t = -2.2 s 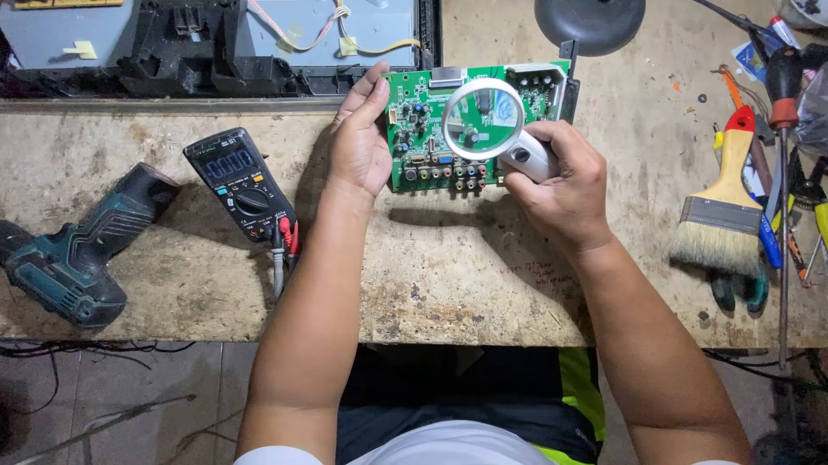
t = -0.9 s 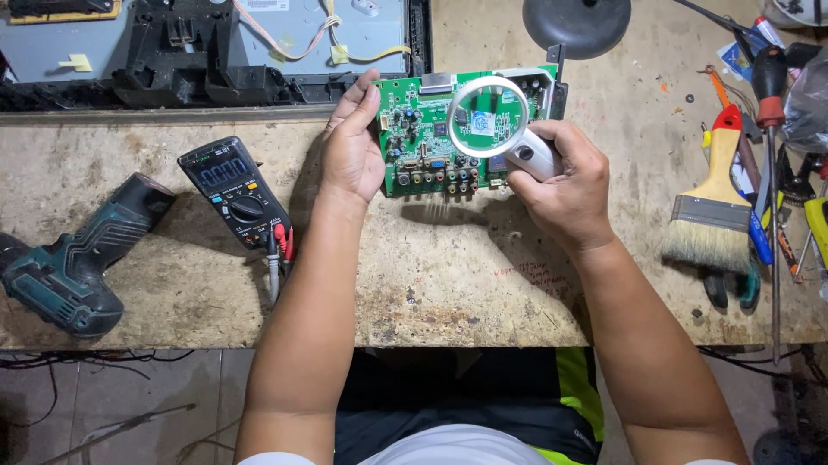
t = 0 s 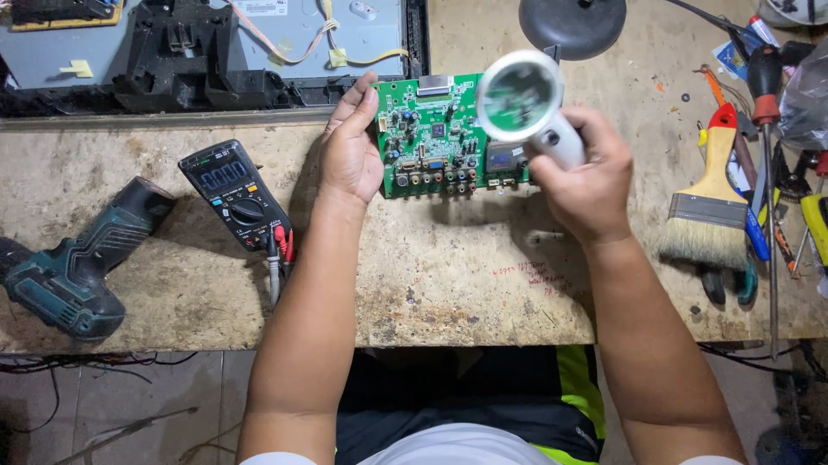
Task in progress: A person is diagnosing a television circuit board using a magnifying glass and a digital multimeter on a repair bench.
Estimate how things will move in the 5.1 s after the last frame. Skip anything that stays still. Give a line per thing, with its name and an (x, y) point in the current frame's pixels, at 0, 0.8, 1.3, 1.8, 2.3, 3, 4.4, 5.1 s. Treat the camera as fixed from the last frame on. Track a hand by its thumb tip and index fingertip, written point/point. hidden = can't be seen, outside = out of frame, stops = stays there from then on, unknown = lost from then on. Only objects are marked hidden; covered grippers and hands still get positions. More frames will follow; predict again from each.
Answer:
green circuit board: (466, 134) (490, 167) (584, 161) (630, 168) (549, 245) (539, 220) (522, 219) (539, 247)
white magnifying glass: (532, 112) (629, 160) (640, 167) stops
left hand: (372, 95)/(370, 75) (410, 126)/(416, 105) (540, 139)/(538, 92) (504, 141)/(488, 97) (458, 201)/(464, 198) (445, 183)/(461, 172) (428, 184)/(444, 176) (447, 202)/(456, 197)
right hand: (530, 152)/(549, 125) (573, 214)/(602, 171) (555, 243)/(593, 193) (703, 227)/(697, 206) (617, 271)/(615, 284) (602, 258)/(596, 259) (579, 270)/(573, 258) (639, 306)/(631, 285)

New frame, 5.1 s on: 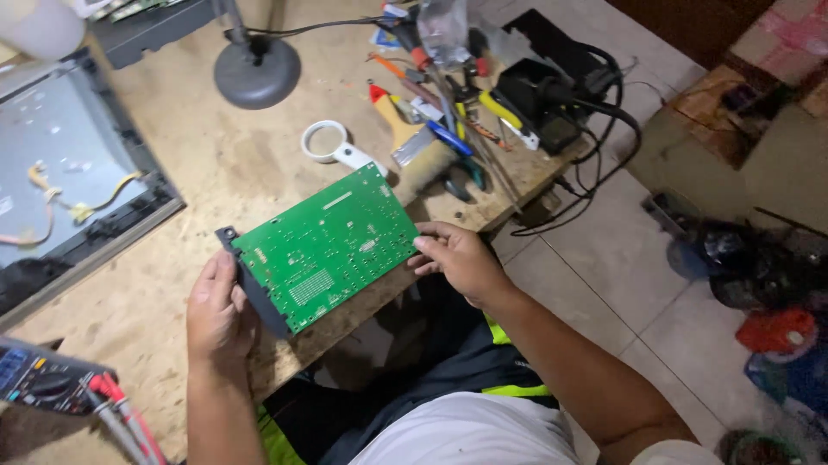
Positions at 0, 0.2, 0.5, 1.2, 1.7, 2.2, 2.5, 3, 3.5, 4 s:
green circuit board: (323, 248) (351, 252) (369, 258) (309, 220) (250, 176) (237, 208) (244, 224) (260, 229) (257, 221) (253, 224)
left hand: (227, 264)/(238, 255) (253, 265)/(262, 265) (284, 264)/(287, 260) (218, 237)/(225, 214) (168, 219)/(155, 211) (130, 226)/(126, 222) (143, 259)/(145, 244) (165, 267)/(159, 252) (144, 242)/(160, 237) (140, 255)/(158, 240)
right hand: (417, 240)/(413, 228) (441, 246)/(438, 234) (458, 258)/(454, 243) (414, 219)/(408, 217) (301, 116)/(303, 109) (298, 159)/(297, 150) (299, 175)/(297, 171) (310, 182)/(307, 176) (312, 166)/(312, 161) (306, 170)/(306, 163)

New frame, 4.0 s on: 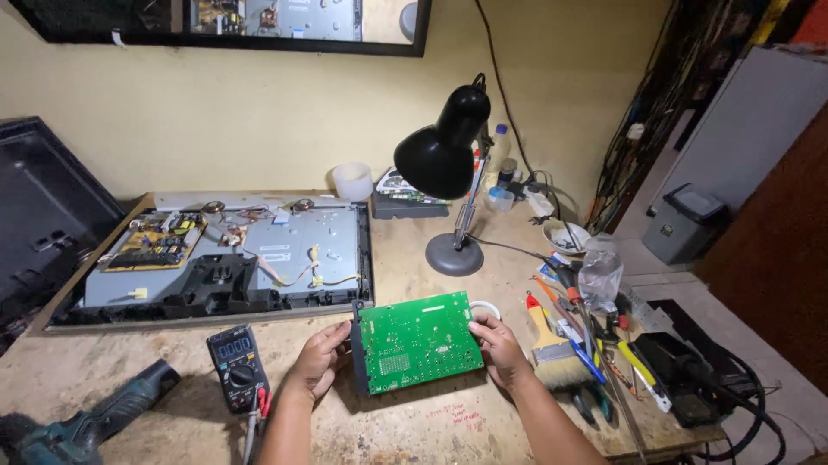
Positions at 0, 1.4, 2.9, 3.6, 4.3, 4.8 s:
green circuit board: (418, 342) (409, 320) stops
left hand: (350, 321)/(359, 319) (325, 319)/(331, 319) (327, 317)/(333, 316) (328, 316)/(333, 313) (328, 312)/(334, 313) (325, 314)/(329, 319)
right hand: (470, 325)/(471, 321) (463, 297)/(463, 295) (464, 298)/(464, 297) (460, 298)/(462, 298) stops

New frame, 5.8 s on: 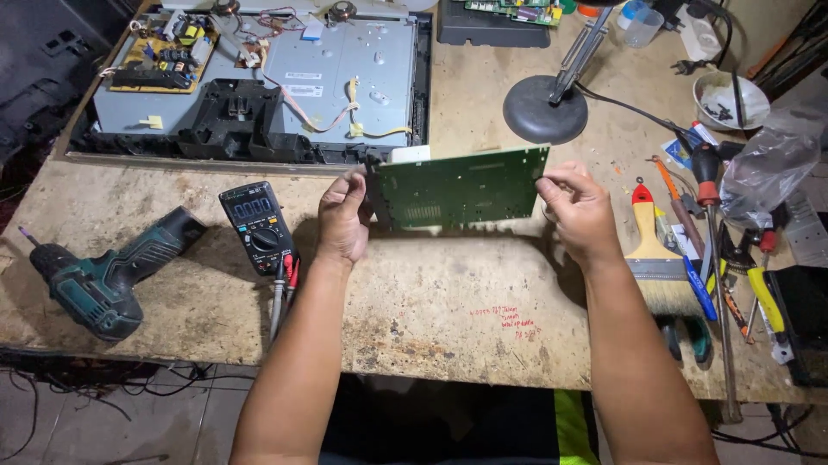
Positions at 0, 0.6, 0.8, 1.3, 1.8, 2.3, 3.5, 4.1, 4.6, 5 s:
green circuit board: (458, 190) (479, 168) (466, 168) (463, 176) (461, 180) (495, 210) (449, 239) (437, 238) (434, 231) (434, 231)
red-tipped multimeter probe: (290, 282) (290, 282) (290, 282) (290, 282) (290, 282) (290, 282) (290, 282) (283, 283) (286, 298) (368, 331)
black-tipped multimeter probe: (278, 300) (278, 300) (278, 300) (278, 300) (278, 300) (278, 300) (278, 300) (280, 300) (284, 314) (360, 335)
left hand: (357, 173)/(365, 167) (393, 188)/(378, 161) (377, 180)/(368, 157) (381, 178)/(370, 170) (379, 179)/(369, 171) (405, 229)/(406, 226) (449, 348)/(456, 334) (291, 325)/(275, 312) (297, 334)/(278, 316) (364, 382)/(355, 350)
right hand: (538, 182)/(537, 178) (556, 171)/(575, 152) (540, 174)/(548, 143) (530, 182)/(540, 148) (528, 184)/(536, 152) (574, 167)/(557, 173) (433, 187)/(418, 178) (401, 188)/(399, 172) (396, 305)/(385, 297) (386, 364)/(349, 364)

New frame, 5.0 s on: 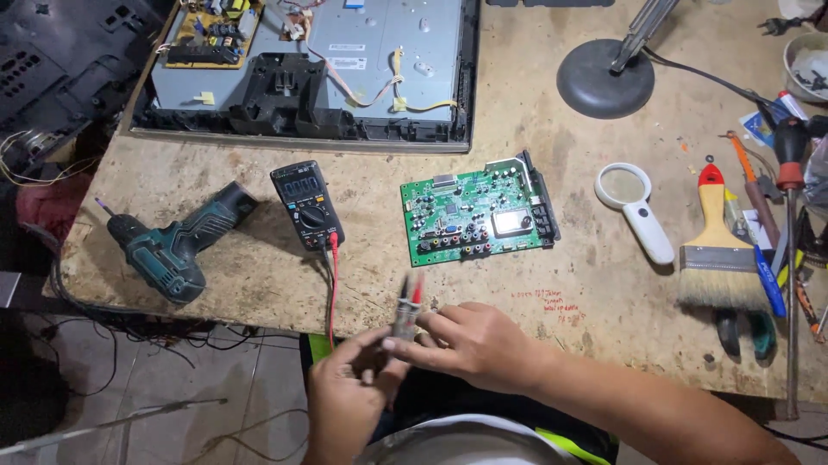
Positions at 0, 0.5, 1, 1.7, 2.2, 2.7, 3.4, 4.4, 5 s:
green circuit board: (476, 216) (476, 216) (476, 216) (476, 216) (476, 216) (476, 212) (500, 227) (521, 188) (510, 182)
red-tipped multimeter probe: (410, 316) (598, 199) (592, 188) (574, 198) (583, 191) (573, 201) (591, 196) (696, 164) (767, 177)
black-tipped multimeter probe: (400, 316) (596, 192) (590, 186) (574, 193) (579, 189) (559, 193) (577, 193) (681, 161) (797, 188)
left hand: (403, 360)/(395, 329) (321, 229)/(309, 213) (328, 223)/(302, 216) (317, 220)/(307, 211) (317, 217)/(295, 208) (429, 216)/(410, 187) (420, 199)/(426, 187) (427, 169)/(431, 174) (424, 171)/(426, 174)
right hand: (424, 345)/(390, 344) (575, 180)/(582, 169) (579, 173)/(576, 167) (560, 185)/(562, 175) (568, 177)/(568, 168) (549, 189)/(549, 181) (561, 187)/(573, 178) (680, 141)/(694, 147) (785, 159)/(741, 161)

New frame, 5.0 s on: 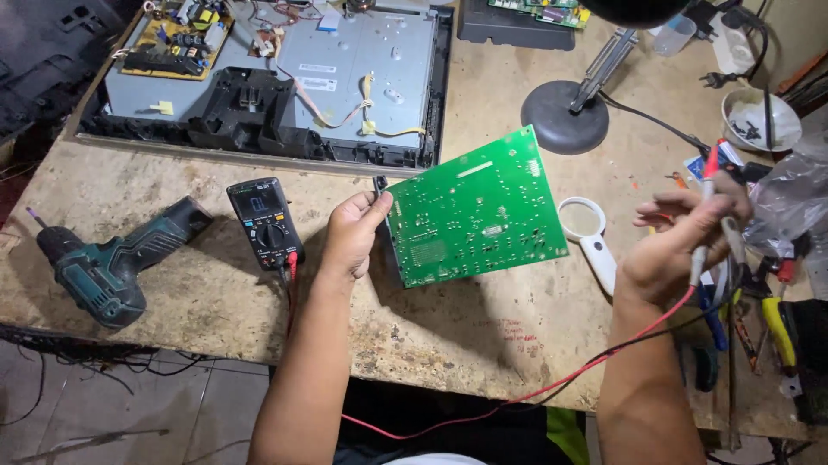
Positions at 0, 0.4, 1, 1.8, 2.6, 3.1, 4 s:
green circuit board: (474, 211) (479, 240) (484, 234) (480, 237) (473, 239) (473, 238) (476, 226)
red-tipped multimeter probe: (704, 220) (568, 237) (495, 283) (564, 211) (545, 197) (538, 210) (517, 226)
black-tipped multimeter probe: (730, 230) (576, 239) (481, 279) (366, 208) (401, 200) (408, 199) (402, 210)
left hand: (389, 196)/(391, 199) (419, 204)/(411, 205) (451, 237)/(461, 224) (408, 198)/(416, 192) (427, 202)/(426, 199) (434, 197)/(433, 193) (431, 198)/(429, 188)
right hand: (719, 203)/(682, 202) (558, 217)/(570, 186) (466, 260)/(458, 243) (543, 200)/(548, 189) (520, 190)/(521, 183) (506, 204)/(505, 197) (492, 228)/(489, 217)

